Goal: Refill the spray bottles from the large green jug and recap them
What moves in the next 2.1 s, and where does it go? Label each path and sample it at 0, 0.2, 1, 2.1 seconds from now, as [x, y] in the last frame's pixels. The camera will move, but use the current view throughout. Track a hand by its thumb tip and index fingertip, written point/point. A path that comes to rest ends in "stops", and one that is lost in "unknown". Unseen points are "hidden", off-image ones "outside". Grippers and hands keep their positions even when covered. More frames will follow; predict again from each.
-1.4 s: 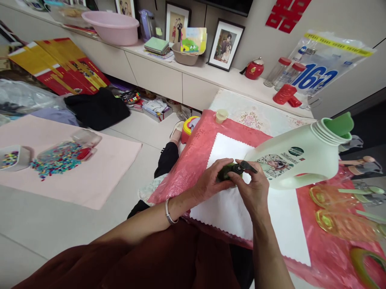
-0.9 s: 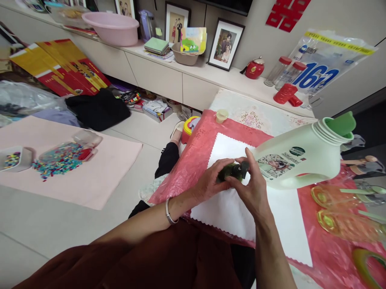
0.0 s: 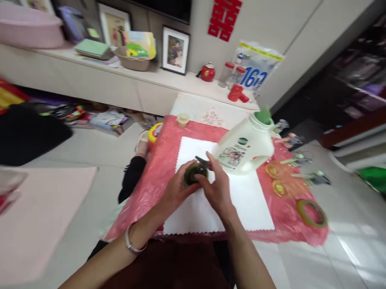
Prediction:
dark green round bottle: [194, 174] [197, 172] [289, 204] [300, 210]
dark pump head with tube: [202, 165] [206, 164] [324, 204] [328, 204]
left hand: [202, 182]/[196, 162] [200, 180]/[194, 160] [212, 189]/[213, 175] [207, 188]/[207, 174]
right hand: [199, 173]/[205, 152] [196, 172]/[204, 153] [306, 201]/[330, 193] [260, 196]/[272, 181]

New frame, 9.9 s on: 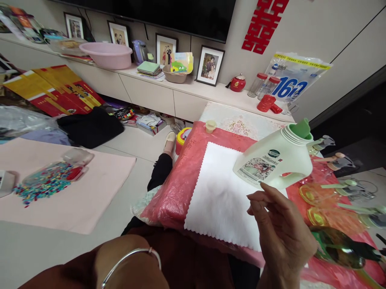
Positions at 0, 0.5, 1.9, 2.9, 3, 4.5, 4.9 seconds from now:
dark green round bottle: [333, 246] [333, 246] [333, 246] [262, 205] [256, 202] [231, 189] [230, 190]
dark pump head with tube: [372, 253] [372, 253] [372, 253] [294, 209] [286, 204] [242, 183] [241, 181]
right hand: [254, 203]/[264, 187] [247, 202]/[246, 201] [368, 269]/[382, 279] unknown

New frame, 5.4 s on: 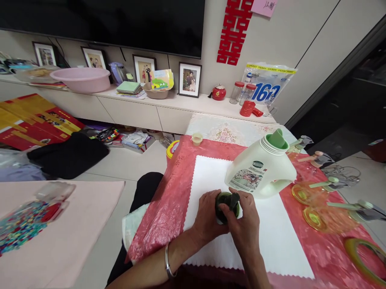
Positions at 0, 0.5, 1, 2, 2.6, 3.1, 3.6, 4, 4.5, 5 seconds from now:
dark green round bottle: [224, 206] [224, 207] [216, 186] [218, 181] [275, 213] [328, 153] [310, 143] [309, 139] [309, 136] [310, 134]
dark pump head with tube: [232, 200] [239, 196] [301, 208] [268, 219] stops
left hand: [231, 222]/[221, 192] [230, 222]/[221, 192] [224, 200]/[211, 173] [225, 195]/[211, 166] [236, 231]/[227, 188] [215, 209]/[221, 194] stops
right hand: [227, 203]/[232, 190] [232, 201]/[232, 189] [298, 217]/[298, 206] [245, 209]/[249, 191] [261, 223]/[289, 189] [316, 162]/[338, 132] [310, 150]/[317, 121] [316, 148]/[313, 121] [321, 145]/[307, 120] [322, 142]/[304, 120]

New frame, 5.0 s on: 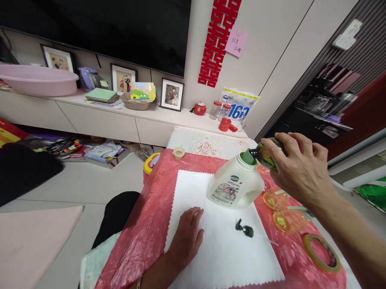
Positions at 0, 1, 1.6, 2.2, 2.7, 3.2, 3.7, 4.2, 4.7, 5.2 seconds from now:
dark green round bottle: [270, 153] [280, 144] [283, 139] [285, 138] [297, 187] [220, 245] [205, 229] [204, 230] [208, 232] [210, 233]
dark pump head with tube: [246, 230] [246, 230] [246, 230] [246, 230] [246, 230] [246, 230] [244, 229] [285, 221] [237, 216] [229, 219]
left hand: [197, 228]/[204, 211] [196, 228]/[204, 212] [197, 228]/[205, 212] [197, 229]/[205, 213] [200, 229]/[205, 212] [230, 279]/[213, 218] [211, 253]/[199, 209] [208, 254]/[199, 209] [216, 260]/[204, 208] [221, 261]/[207, 207]
right hand: [278, 159]/[265, 143] [283, 152]/[263, 142] [282, 149]/[263, 139] [281, 147]/[263, 138] [281, 204]/[292, 161] [234, 253]/[232, 221] [247, 233]/[244, 226] [280, 222]/[285, 207] [234, 224]/[236, 207] [222, 227]/[226, 214]

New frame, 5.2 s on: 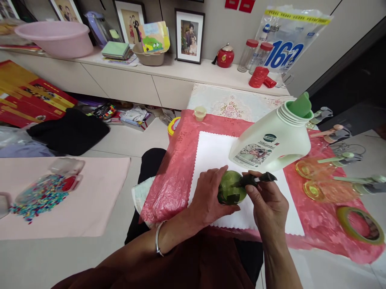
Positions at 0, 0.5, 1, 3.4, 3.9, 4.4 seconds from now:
dark green round bottle: [231, 188] [232, 189] [232, 190] [222, 117] stops
dark pump head with tube: [253, 179] [252, 177] [250, 178] [225, 101] stops
yellow spray bottle with grey trigger: [330, 191] [330, 191] [330, 191] [347, 195] [297, 235] [261, 211]
left hand: [240, 210]/[229, 166] [242, 213]/[227, 168] [243, 215]/[226, 170] [219, 140]/[214, 128] [290, 210]/[295, 205] [266, 210]/[256, 184]
right hand: [246, 185]/[251, 174] [248, 183]/[253, 167] [246, 185]/[260, 159] [319, 189]/[340, 188] unknown

